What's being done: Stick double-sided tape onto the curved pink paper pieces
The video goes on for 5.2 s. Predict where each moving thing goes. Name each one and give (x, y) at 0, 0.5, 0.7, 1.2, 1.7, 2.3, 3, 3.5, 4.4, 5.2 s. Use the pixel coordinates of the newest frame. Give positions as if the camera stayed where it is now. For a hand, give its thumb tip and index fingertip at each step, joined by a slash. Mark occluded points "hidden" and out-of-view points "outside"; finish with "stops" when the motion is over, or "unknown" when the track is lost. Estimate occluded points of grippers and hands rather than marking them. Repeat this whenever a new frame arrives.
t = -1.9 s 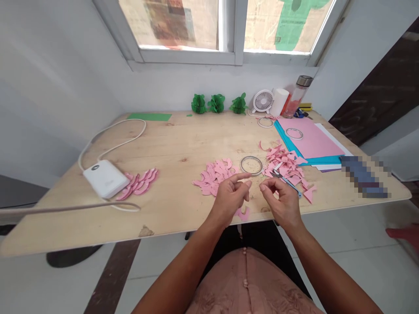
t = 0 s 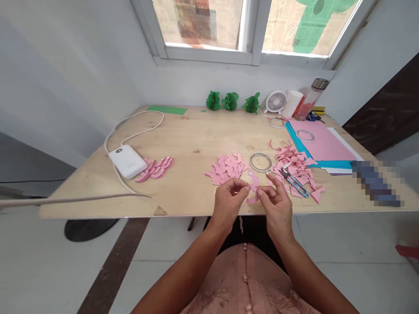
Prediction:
curved pink paper piece: (253, 187) (248, 173) (250, 172) (254, 175) (253, 176) (253, 176) (252, 177) (252, 177) (253, 176) (258, 177)
left hand: (253, 188)/(250, 190) (249, 174)/(247, 176) (251, 173)/(249, 174) (254, 176)/(253, 177) (253, 176)/(251, 175) (253, 176)/(249, 172) (252, 179)/(247, 171) (247, 179)/(244, 169) (248, 179)/(245, 171) (253, 185)/(252, 182)
right hand: (259, 191)/(266, 176) (261, 178)/(261, 173) (260, 178)/(256, 178) (258, 180)/(255, 181) (256, 182)/(253, 182) (256, 182)/(254, 183) (255, 182)/(252, 184) (255, 181)/(249, 183) (258, 181)/(253, 181) (256, 179)/(259, 185)

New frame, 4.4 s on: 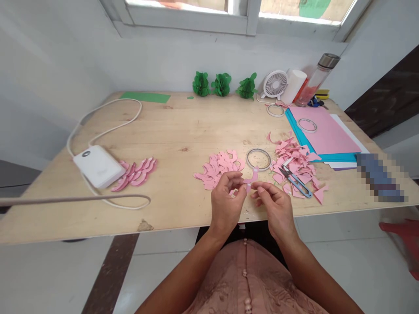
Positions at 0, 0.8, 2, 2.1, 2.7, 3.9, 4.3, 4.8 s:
left hand: (246, 186)/(242, 176) (252, 193)/(251, 188) (255, 196)/(253, 194) (255, 196)/(254, 194) (254, 197)/(253, 195) (255, 192)/(255, 189) (257, 195)/(255, 190) (256, 196)/(256, 198)
right hand: (258, 187)/(252, 186) (256, 186)/(259, 192) (290, 174)/(289, 170) (289, 174)/(288, 171) (288, 174)/(288, 174) (264, 196)/(266, 200) (258, 194)/(259, 197) (260, 194)/(261, 196)

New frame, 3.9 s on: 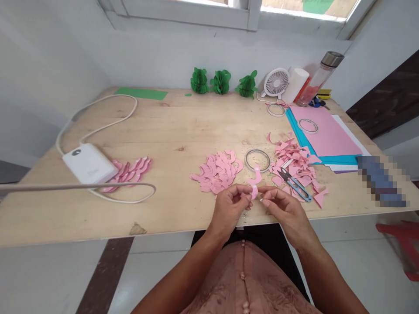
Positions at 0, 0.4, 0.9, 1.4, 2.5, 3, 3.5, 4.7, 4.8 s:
curved pink paper piece: (255, 184) (256, 185) (256, 187) (258, 186) (258, 193) (258, 193) (258, 193) (256, 197) (256, 197)
left hand: (254, 196)/(253, 193) (256, 199)/(254, 194) (254, 201)/(254, 203) (256, 201)/(255, 203) (254, 203)/(258, 206) stops
right hand: (263, 201)/(265, 205) (256, 198)/(257, 201) (259, 199)/(260, 201) (258, 199)/(258, 201) (259, 201)/(259, 206) stops

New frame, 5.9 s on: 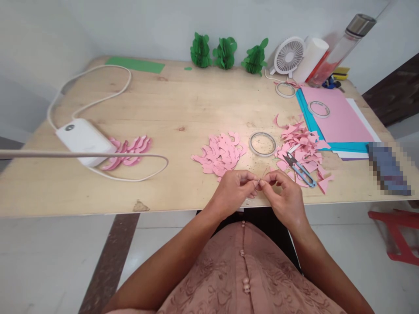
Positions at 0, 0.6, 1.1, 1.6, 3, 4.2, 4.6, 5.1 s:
curved pink paper piece: (259, 181) (256, 182) (264, 174) (263, 172) (269, 169) (265, 173) (260, 174) (257, 180)
left hand: (261, 184)/(263, 187) (261, 182)/(260, 184) (263, 181)/(262, 185) (261, 178)/(260, 182) (259, 179)/(258, 186) (261, 175)/(262, 172) (263, 176)/(261, 169) (260, 175)/(258, 175)
right hand: (263, 181)/(263, 186) (268, 181)/(265, 184) (266, 182)/(262, 185) (269, 181)/(265, 178) (266, 179)/(263, 184) (264, 181)/(265, 192) (257, 188)/(259, 197) (278, 178)/(274, 181)

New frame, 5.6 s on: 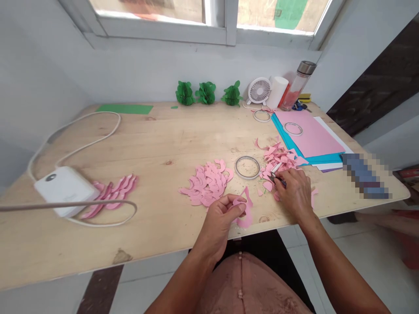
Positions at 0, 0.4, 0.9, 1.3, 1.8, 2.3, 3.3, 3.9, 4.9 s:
curved pink paper piece: (245, 209) (245, 209) (245, 209) (245, 210) (244, 209) (243, 209) (241, 204) (242, 204) (241, 199)
left hand: (248, 205)/(245, 205) (247, 205)/(245, 205) (248, 205)/(244, 206) (246, 205)/(244, 206) (246, 205)/(243, 205) (245, 205)/(242, 205) (243, 200)/(240, 199) stops
right hand: (277, 179)/(277, 179) (277, 177)/(277, 179) (277, 177)/(276, 179) (275, 176)/(276, 179) (276, 175)/(276, 179) (279, 176)/(277, 179) (280, 180)/(280, 182) (255, 202)/(252, 202) (251, 206)/(246, 203)

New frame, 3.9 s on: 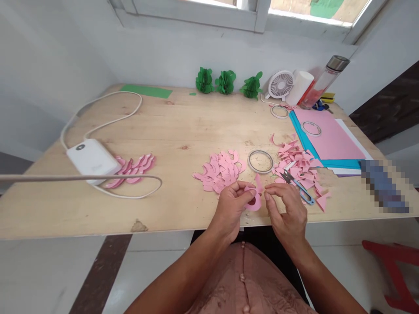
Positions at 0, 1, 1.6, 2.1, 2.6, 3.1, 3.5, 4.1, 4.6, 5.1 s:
curved pink paper piece: (255, 195) (255, 190) (255, 191) (253, 194) (253, 198) (252, 204) stops
right hand: (269, 195)/(266, 195) (263, 199)/(259, 195) (262, 196)/(259, 196) (261, 197)/(259, 199) (260, 195)/(260, 198) (258, 196)/(257, 198) (261, 195)/(260, 196) (260, 190)/(259, 191) stops

